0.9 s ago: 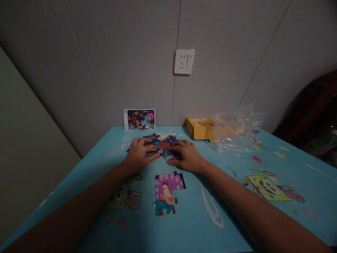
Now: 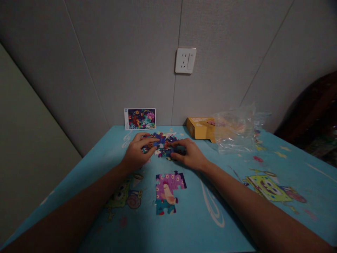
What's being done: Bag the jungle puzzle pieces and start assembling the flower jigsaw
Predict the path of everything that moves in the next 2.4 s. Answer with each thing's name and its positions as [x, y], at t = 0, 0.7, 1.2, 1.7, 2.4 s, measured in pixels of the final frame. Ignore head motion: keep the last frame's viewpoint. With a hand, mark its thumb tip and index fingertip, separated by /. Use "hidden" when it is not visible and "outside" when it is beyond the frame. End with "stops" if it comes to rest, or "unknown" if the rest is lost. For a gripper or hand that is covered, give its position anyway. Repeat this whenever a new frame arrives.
left hand: [155, 147]/[158, 140] [161, 155]/[162, 146] [161, 155]/[163, 149] [158, 150]/[162, 140] [124, 141]/[128, 137]
right hand: [172, 154]/[170, 145] [168, 157]/[165, 143] [168, 157]/[167, 141] [170, 152]/[171, 139] [176, 144]/[181, 140]

